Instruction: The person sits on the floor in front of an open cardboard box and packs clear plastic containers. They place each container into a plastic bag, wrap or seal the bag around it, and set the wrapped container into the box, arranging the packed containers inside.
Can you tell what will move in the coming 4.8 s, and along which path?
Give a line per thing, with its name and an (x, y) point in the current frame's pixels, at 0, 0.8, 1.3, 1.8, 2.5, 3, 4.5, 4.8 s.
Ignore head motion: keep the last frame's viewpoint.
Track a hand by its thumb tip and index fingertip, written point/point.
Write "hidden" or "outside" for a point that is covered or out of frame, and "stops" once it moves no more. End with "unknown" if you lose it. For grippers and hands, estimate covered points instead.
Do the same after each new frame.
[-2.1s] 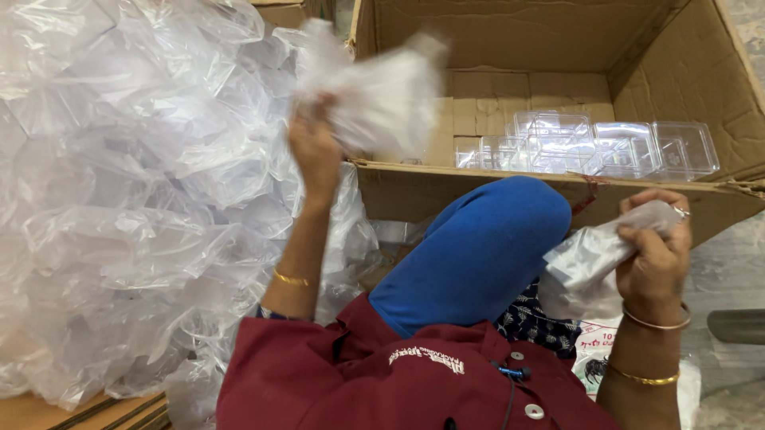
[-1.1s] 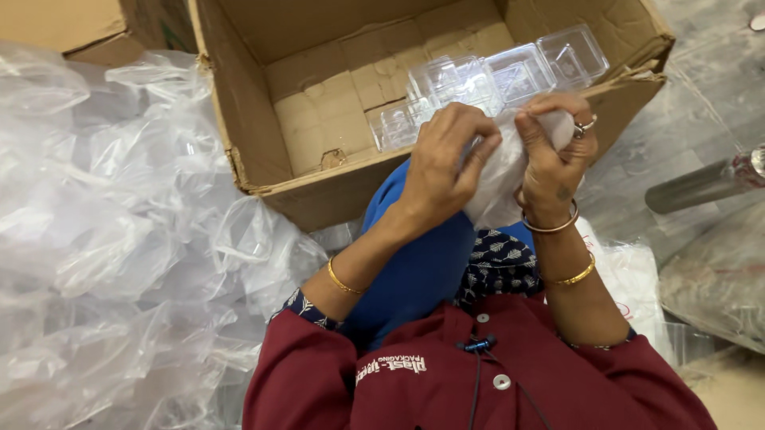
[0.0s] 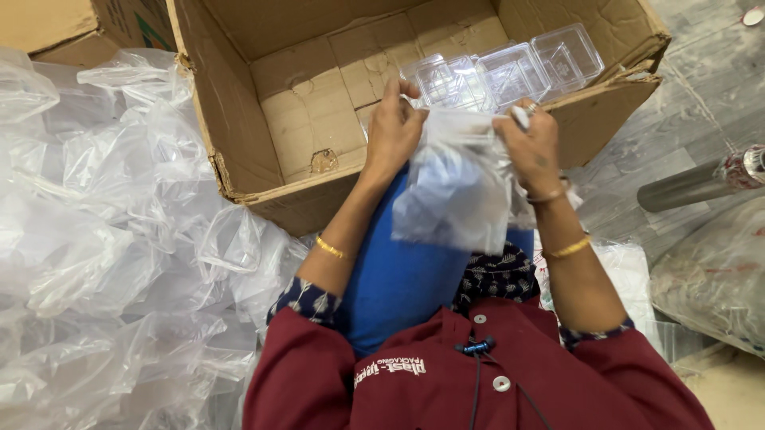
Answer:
bunch of plastic bags: (538, 191) (559, 167) (573, 218) (508, 197) (538, 207) (520, 163) (522, 195) (600, 166)
thin plastic bag: (454, 182) (454, 142) (490, 249) (478, 288) (135, 240) hidden hidden hidden
clear plastic container: (458, 91) (451, 86) (484, 194) (481, 295) (158, 248) hidden hidden hidden
thin plastic bag: hidden hidden hidden hidden hidden hidden (499, 116) (519, 173)
clear plastic container: (515, 75) (515, 75) (515, 75) (515, 75) (515, 75) (515, 75) (516, 67) (534, 95)
left hand: (422, 115)/(414, 99) (412, 108)/(415, 93) (424, 213)/(421, 204) (444, 260)/(456, 232) (93, 251)/(99, 257) (469, 161)/(454, 113) (478, 57)/(480, 52) (472, 123)/(472, 120)
right hand: (498, 122)/(509, 125) (480, 107)/(487, 102) (553, 202)/(541, 210) (492, 194)/(484, 191) (563, 164)/(569, 163) (529, 132)/(549, 134) (535, 109)/(538, 104) (590, 148)/(579, 154)

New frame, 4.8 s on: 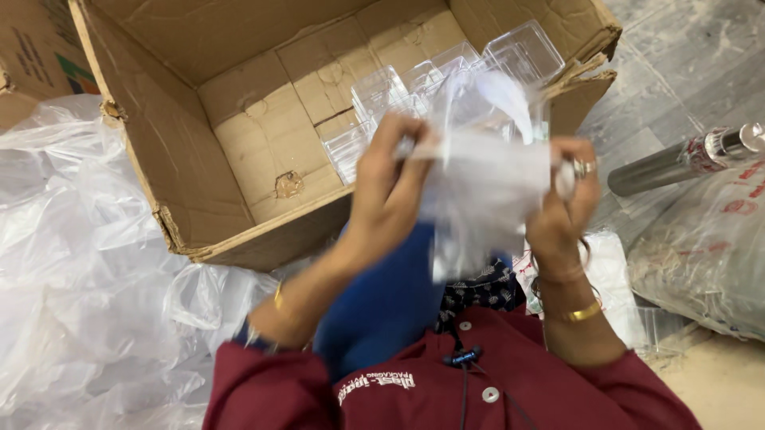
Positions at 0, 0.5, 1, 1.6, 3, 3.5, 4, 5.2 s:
bunch of plastic bags: (562, 179) (467, 264) (493, 210) (511, 190) (505, 217) (528, 185) (633, 208) (484, 223)
thin plastic bag: (480, 197) (436, 203) (262, 245) outside hidden hidden hidden hidden
clear plastic container: (484, 119) (417, 214) (285, 267) hidden hidden hidden hidden hidden
thin plastic bag: hidden hidden hidden hidden (492, 217) (519, 113) (533, 173) (375, 269)
clear plastic container: (524, 56) (524, 56) (524, 56) (524, 56) (524, 56) (520, 55) (526, 96) (368, 291)
left hand: (424, 154)/(424, 150) (376, 211)/(384, 181) (186, 240)/(206, 228) outside (493, 199)/(493, 172) (479, 34)/(480, 8) (464, 126)/(462, 120) (315, 238)/(333, 222)
right hand: (550, 162)/(540, 167) (451, 193)/(446, 193) (510, 206)/(515, 158) (544, 167)/(556, 155) (555, 160)/(539, 181) (537, 79)/(545, 75) (549, 158)/(552, 155) (482, 191)/(490, 168)

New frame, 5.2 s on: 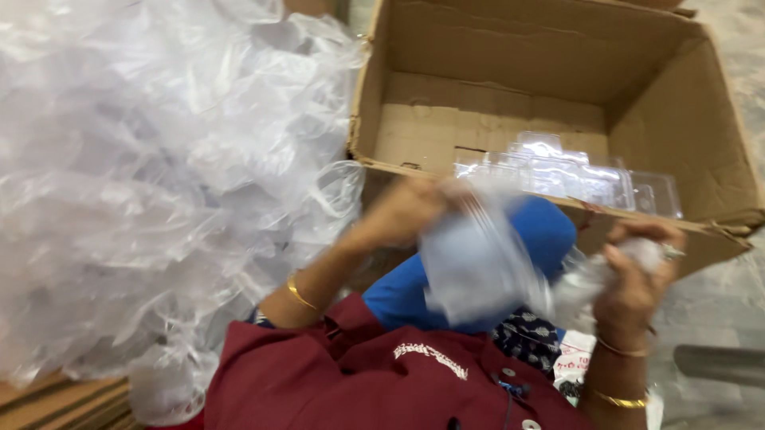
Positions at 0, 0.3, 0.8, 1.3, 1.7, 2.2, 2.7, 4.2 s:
bunch of plastic bags: (595, 275) (615, 269) (610, 291) (609, 290) (605, 293) (599, 294) (585, 333) hidden
thin plastic bag: (476, 257) (195, 34) (172, 34) (172, 34) hidden hidden hidden hidden
clear plastic container: (472, 263) (201, 33) hidden hidden hidden hidden hidden hidden
clear plastic container: (538, 153) (538, 153) (538, 153) (538, 153) (538, 153) (538, 153) (538, 153) (569, 165)
left hand: (452, 203)/(470, 201) (168, 45)/(174, 30) (203, 51)/(164, 40) (208, 62)/(149, 54) (297, 73)/(256, 46) (491, 137)/(491, 126) (499, 141)/(485, 139) (557, 157)/(560, 147)
right hand: (610, 248)/(631, 233) (646, 253)/(659, 247) (668, 255)/(673, 263) (647, 259)/(657, 265) (646, 255)/(657, 269) (656, 260)/(652, 266) (649, 291)/(645, 300) (567, 335)/(578, 335)

